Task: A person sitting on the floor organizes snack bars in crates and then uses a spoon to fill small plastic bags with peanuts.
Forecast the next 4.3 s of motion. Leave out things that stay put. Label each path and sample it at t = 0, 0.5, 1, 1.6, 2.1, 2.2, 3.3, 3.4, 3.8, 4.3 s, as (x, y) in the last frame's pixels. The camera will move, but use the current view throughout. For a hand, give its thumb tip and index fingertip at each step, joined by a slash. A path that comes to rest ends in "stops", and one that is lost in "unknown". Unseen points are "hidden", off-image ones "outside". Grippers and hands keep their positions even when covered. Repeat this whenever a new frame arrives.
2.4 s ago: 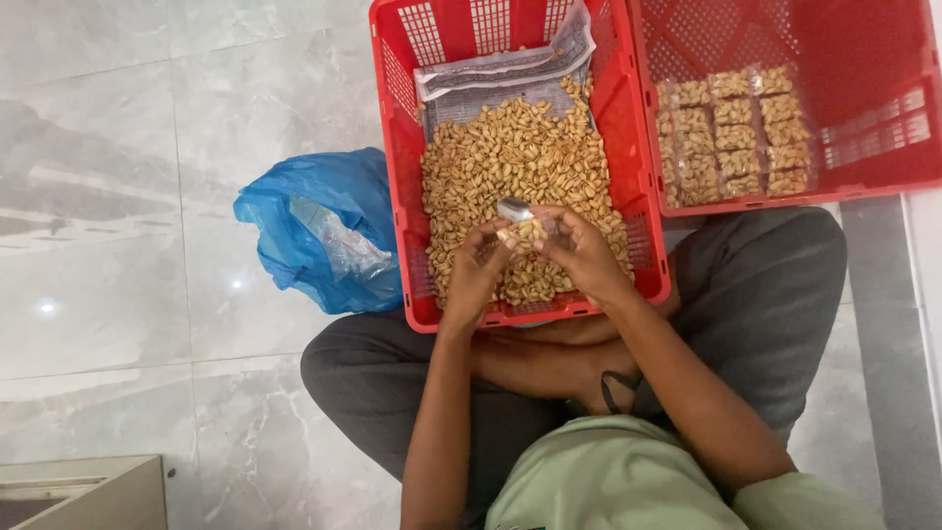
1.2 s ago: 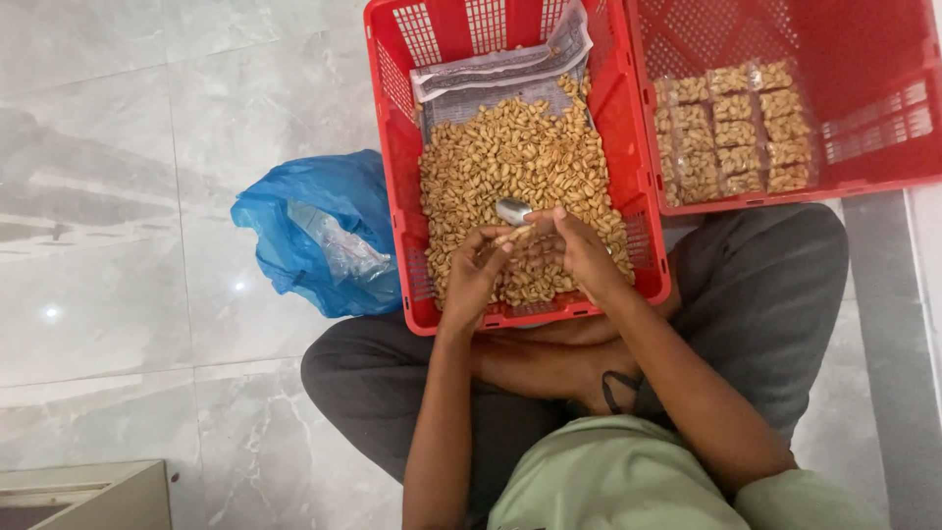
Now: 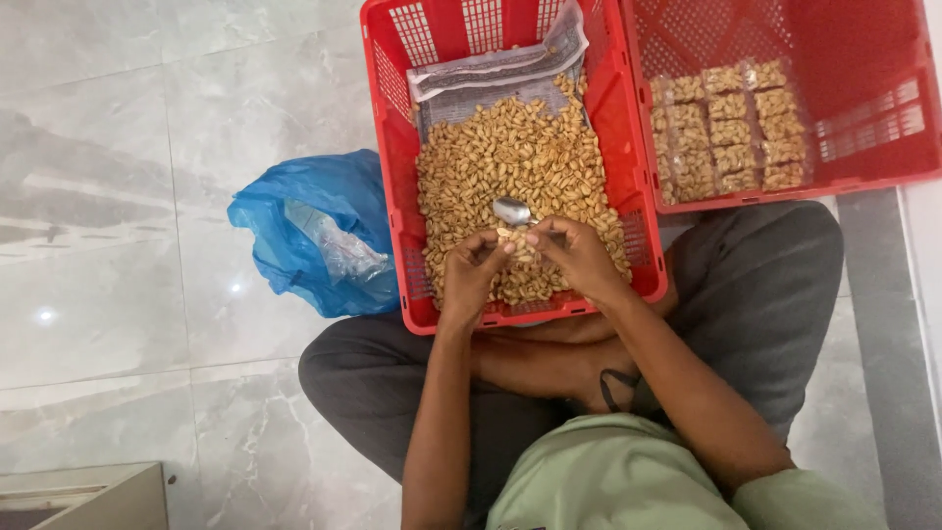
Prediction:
left hand: (517, 246)/(508, 240) (512, 252)/(515, 244) (520, 250)/(515, 245) (518, 247)/(515, 236) (526, 250)/(519, 245) (518, 251)/(510, 252) (501, 263)/(509, 229) (504, 244)/(505, 222) (520, 249)/(510, 248) (511, 261)/(519, 249)
right hand: (528, 235)/(528, 240) (546, 215)/(525, 217) (519, 248)/(517, 234) (544, 212)/(522, 217) (524, 245)/(523, 224) (526, 248)/(525, 234) (531, 236)/(533, 207) (529, 240)/(533, 208) (523, 252)/(522, 244) (529, 241)/(524, 217)

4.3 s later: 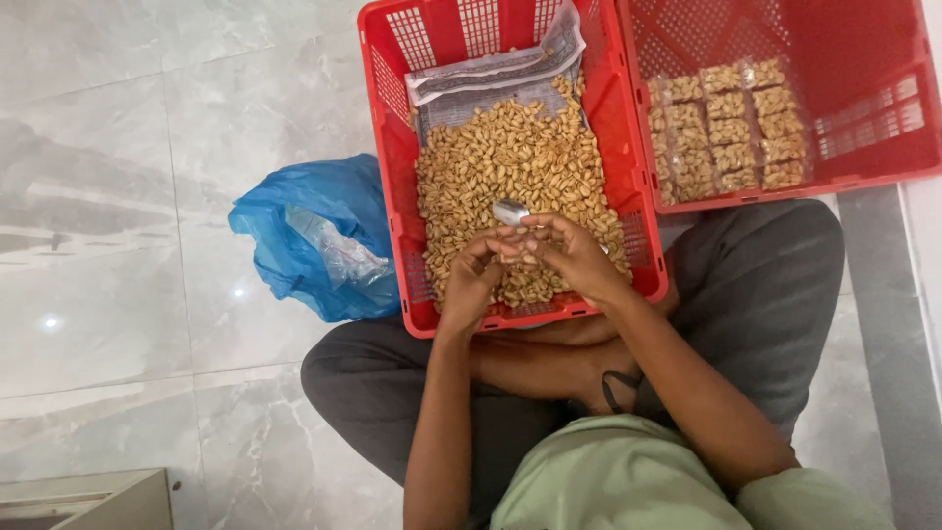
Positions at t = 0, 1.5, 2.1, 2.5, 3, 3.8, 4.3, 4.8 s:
small clear bag of peanuts: (517, 243) (521, 247) (519, 247) (532, 239) (529, 246) (560, 245) stops
left hand: (509, 263)/(517, 251) (496, 244)/(501, 222) (528, 249)/(525, 248) (507, 261)/(517, 257) (527, 256)/(516, 251) (544, 260)/(529, 223) (557, 254)/(547, 247) (542, 270)/(550, 241)
right hand: (527, 243)/(522, 218) (527, 247)/(530, 210) (525, 248)/(526, 241) (532, 243)/(535, 206) (531, 259)/(528, 244) (573, 242)/(560, 210) (560, 252)/(558, 240) (563, 239)/(553, 210)

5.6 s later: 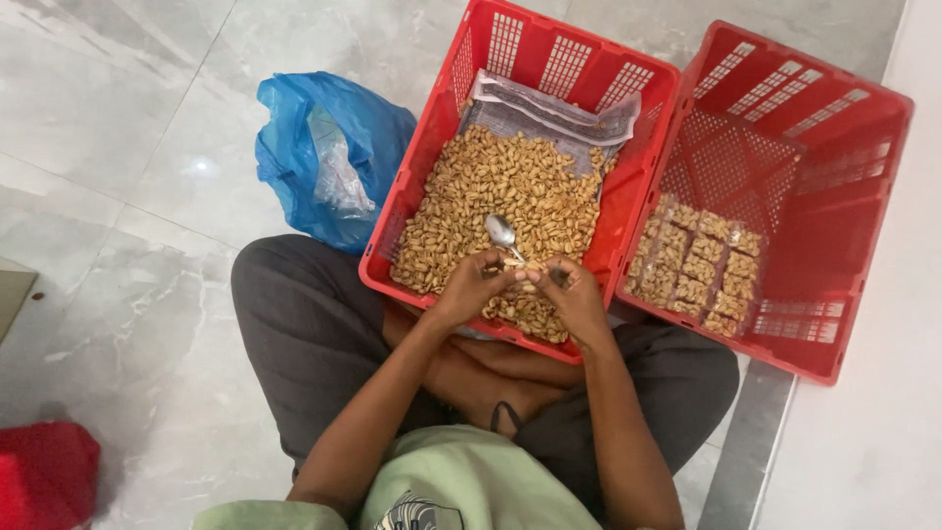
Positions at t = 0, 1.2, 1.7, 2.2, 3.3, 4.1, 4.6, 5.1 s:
left hand: (521, 277)/(517, 270) (520, 269)/(520, 266) (523, 271)/(521, 257) (525, 269)/(520, 268) (522, 262)/(517, 266) (528, 279)/(524, 269) (526, 275)/(521, 265) (505, 286)/(525, 247)
right hand: (527, 273)/(537, 276) (530, 272)/(537, 270) (540, 269)/(550, 240) (525, 283)/(530, 275) (523, 279)/(528, 277) (530, 273)/(530, 274) (527, 283)/(533, 266) (537, 276)/(545, 239)

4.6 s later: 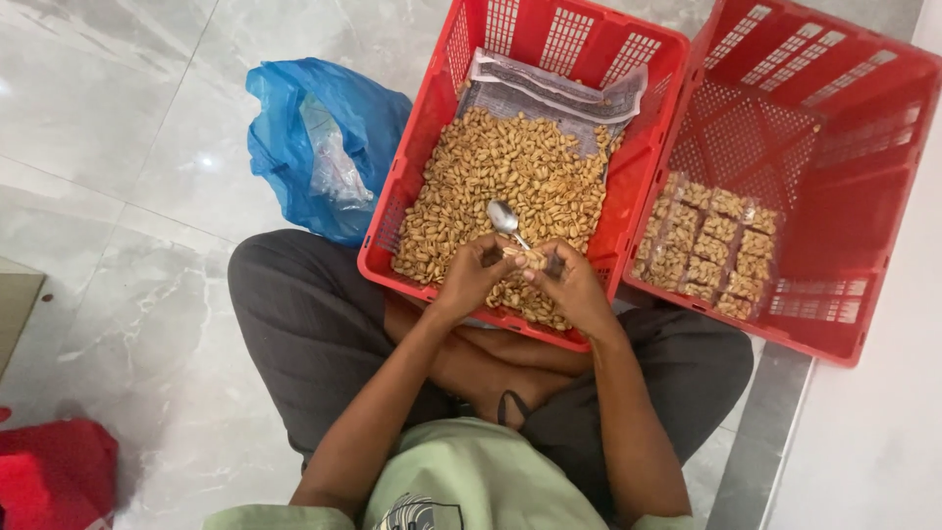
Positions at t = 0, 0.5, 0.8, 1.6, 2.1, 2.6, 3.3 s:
left hand: (524, 264)/(519, 253) (503, 276)/(522, 236) (521, 270)/(521, 255) (524, 257)/(523, 252) (537, 286)/(537, 264) (528, 264)/(519, 262) (528, 264)/(526, 260)
right hand: (525, 272)/(531, 254) (535, 265)/(542, 227) (525, 271)/(529, 257) (525, 277)/(521, 262) (537, 269)/(534, 242) (533, 264)/(536, 261) (536, 272)/(540, 259)

